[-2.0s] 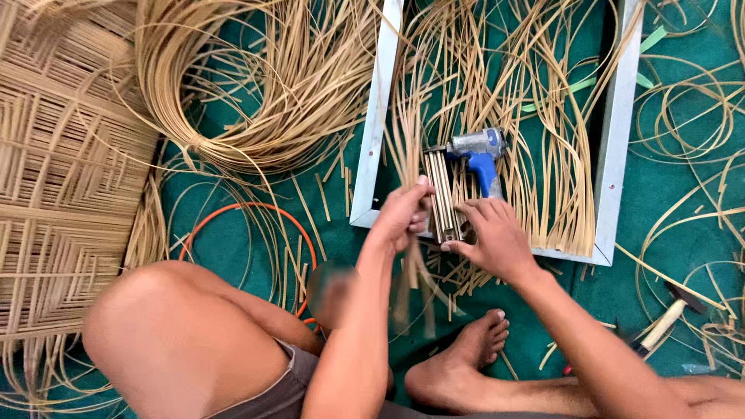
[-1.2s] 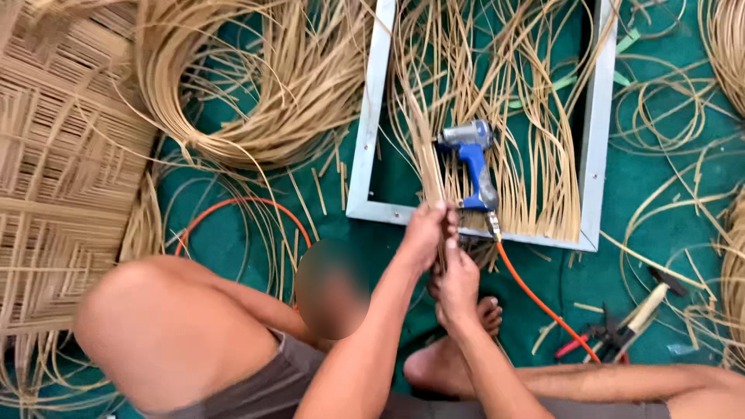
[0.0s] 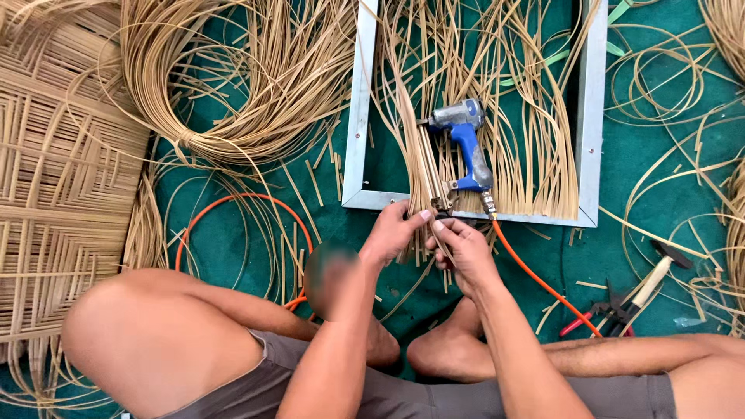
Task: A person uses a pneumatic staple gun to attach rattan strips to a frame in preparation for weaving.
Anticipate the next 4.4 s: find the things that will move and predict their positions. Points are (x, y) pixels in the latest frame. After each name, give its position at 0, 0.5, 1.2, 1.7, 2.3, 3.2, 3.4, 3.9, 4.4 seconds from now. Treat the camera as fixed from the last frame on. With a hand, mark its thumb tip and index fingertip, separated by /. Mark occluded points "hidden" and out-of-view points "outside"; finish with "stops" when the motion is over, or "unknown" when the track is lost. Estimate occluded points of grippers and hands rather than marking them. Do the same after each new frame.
left hand: (430, 212)/(428, 215) (439, 214)/(440, 212) (433, 210)/(431, 206) (434, 209)/(436, 203) (437, 209)/(434, 212) (445, 215)/(437, 222) (443, 215)/(437, 221) (443, 208)/(435, 216) (437, 212)/(429, 222)

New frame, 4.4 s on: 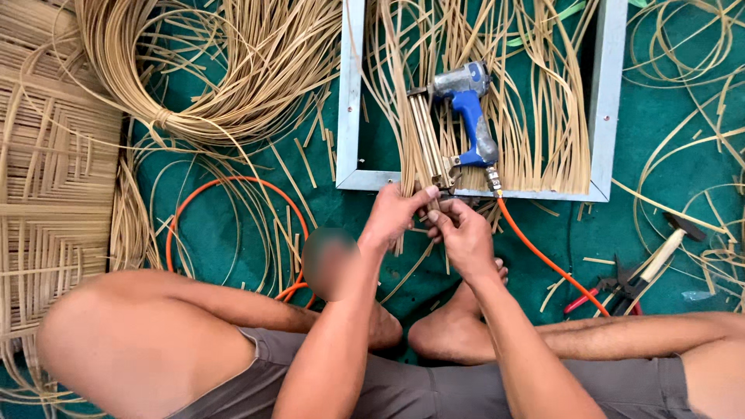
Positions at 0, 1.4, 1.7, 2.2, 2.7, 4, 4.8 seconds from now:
blue and silver pneumatic staple gun: (466, 119) (466, 166) (450, 171) (443, 177) (438, 171) (434, 252) (423, 257)
bunch of tan rattan strips: (411, 145) (415, 122) (414, 120) (414, 125) (416, 125) (412, 118) (401, 142)
left hand: (436, 191)/(428, 202) (420, 168)/(402, 170) (419, 167)/(405, 169) (416, 168)/(404, 169) (413, 167)/(406, 169) (427, 165)/(430, 162) (422, 186)/(418, 187)
right hand: (433, 212)/(430, 209) (474, 194)/(487, 185) (451, 192)/(472, 190) (446, 196)/(475, 188) (441, 193)/(468, 184) (442, 282)/(426, 245) (421, 218)/(417, 217)

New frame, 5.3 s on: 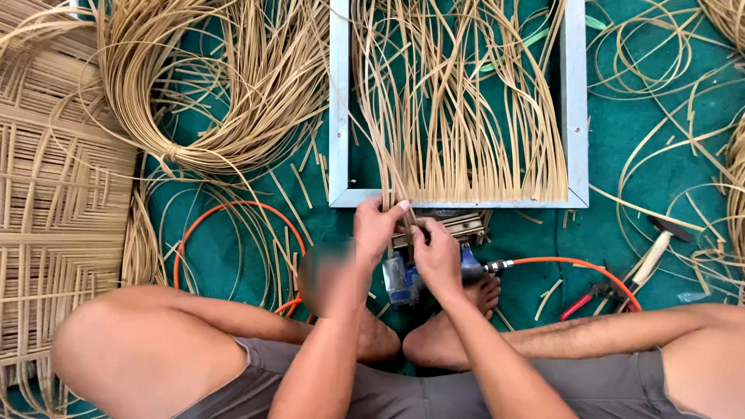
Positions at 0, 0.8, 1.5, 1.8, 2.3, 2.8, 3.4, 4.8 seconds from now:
blue and silver pneumatic staple gun: (410, 270) (410, 270) (410, 270) (420, 260) (415, 193) (401, 187) (387, 185) (421, 266)
bunch of tan rattan strips: (390, 163) (393, 167) (388, 153) (389, 139) (389, 142) (391, 143) (388, 144) (367, 135)
left hand: (411, 203)/(405, 204) (417, 209)/(409, 217) (404, 205)/(391, 205) (395, 184)/(382, 182) (396, 182)/(385, 183) (397, 183)/(389, 184) (394, 182)/(388, 182) (381, 171)/(383, 170)
right hand: (414, 227)/(411, 223) (411, 229)/(410, 224) (405, 255)/(411, 253) (437, 298)/(422, 266) (430, 217)/(452, 210) (412, 206)/(442, 200) (396, 201)/(428, 195) (432, 294)/(419, 255)

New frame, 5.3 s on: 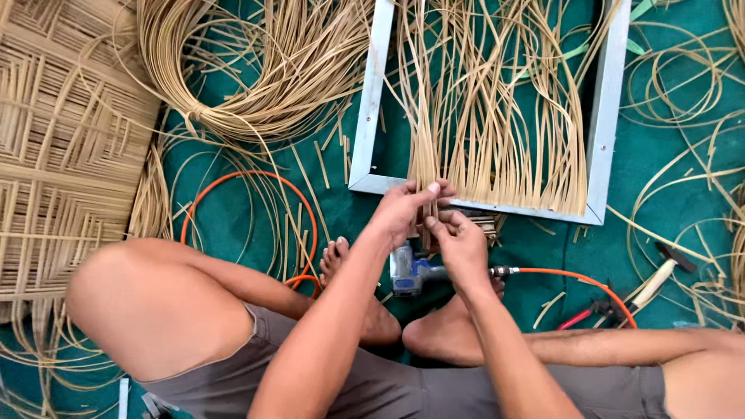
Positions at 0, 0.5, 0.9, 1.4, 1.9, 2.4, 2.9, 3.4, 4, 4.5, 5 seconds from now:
blue and silver pneumatic staple gun: (428, 268) (428, 268) (428, 268) (428, 268) (428, 268) (428, 268) (428, 268) (428, 268) (428, 268) (428, 268) (433, 253)
bunch of tan rattan strips: (424, 145) (417, 161) (411, 158) (423, 158) (422, 160) (414, 162) (420, 160) (423, 162) (420, 159) (403, 137) (407, 136)
left hand: (439, 184)/(443, 182) (434, 207)/(432, 206) (434, 203)/(425, 206) (428, 193)/(423, 202) (428, 197)/(426, 198) (421, 206)/(414, 192) (422, 198)/(419, 197) (438, 205)/(430, 210) (437, 204)/(425, 209) (417, 179)/(408, 179) (411, 169)/(404, 163)
right hand: (428, 219)/(427, 214) (426, 221)/(418, 226) (432, 217)/(423, 221) (432, 220)/(432, 220) (430, 223)/(432, 222) (427, 226)/(427, 225) (440, 220)/(437, 219) (428, 224)/(423, 221) (428, 224)/(423, 223) (422, 241)/(422, 229) (445, 278)/(436, 244)

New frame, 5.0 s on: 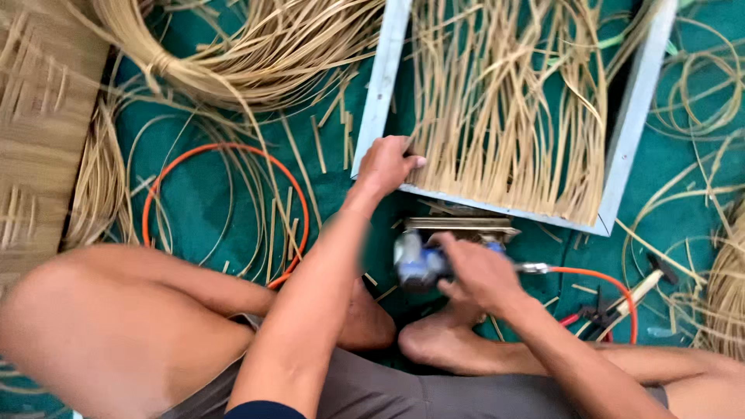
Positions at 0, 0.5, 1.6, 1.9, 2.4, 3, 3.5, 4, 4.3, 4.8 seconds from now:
blue and silver pneumatic staple gun: (438, 255) (462, 176) (451, 168) (446, 164) (450, 161) (430, 167) (428, 247) (421, 250) stops
bunch of tan rattan strips: (421, 119) (426, 118) (425, 117) (427, 112) (424, 118) (418, 109) (408, 99) (438, 134) (428, 139) (433, 141)
left hand: (422, 159)/(413, 148) (425, 160)/(417, 150) (420, 161)/(418, 152) (417, 160)/(415, 157) (416, 159)/(411, 159) (420, 156)/(409, 160) (405, 138)/(409, 142) (446, 175)/(441, 172) (407, 174)/(423, 171) (440, 183)/(425, 178)
right hand: (451, 284)/(443, 247) (447, 198)/(473, 194) (441, 188)/(473, 192) (434, 188)/(468, 191) (440, 186)/(463, 179) (431, 193)/(458, 189) (428, 279)/(419, 239) (436, 220)/(428, 216) (444, 212)/(437, 209) (428, 220)/(424, 218)

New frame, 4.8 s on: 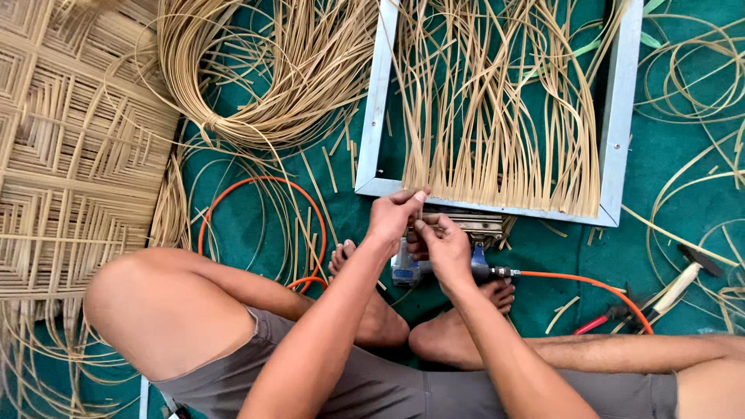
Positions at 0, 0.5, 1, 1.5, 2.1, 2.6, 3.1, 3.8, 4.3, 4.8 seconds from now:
blue and silver pneumatic staple gun: (428, 263) (428, 263) (428, 263) (430, 237) (421, 173) (411, 166) (413, 177) (435, 257) (437, 278) (437, 278)
bunch of tan rattan strips: (416, 154) (409, 154) (401, 137) (412, 133) (412, 131) (420, 127) (415, 128) (408, 141) stops
left hand: (429, 190)/(420, 189) (420, 207)/(414, 203) (401, 177)/(398, 177) (409, 175)/(400, 172) (411, 175)/(404, 169) (406, 174)/(404, 170) (405, 174)/(402, 171) (420, 158)/(417, 137) (550, 238)/(562, 234) (536, 242)/(546, 245)
right hand: (421, 222)/(419, 221) (408, 226)/(410, 225) (421, 250)/(426, 247) (433, 257)/(430, 220) (410, 194)/(435, 184) (400, 188)/(435, 176) (405, 198)/(439, 186) (427, 280)/(421, 248) outside outside

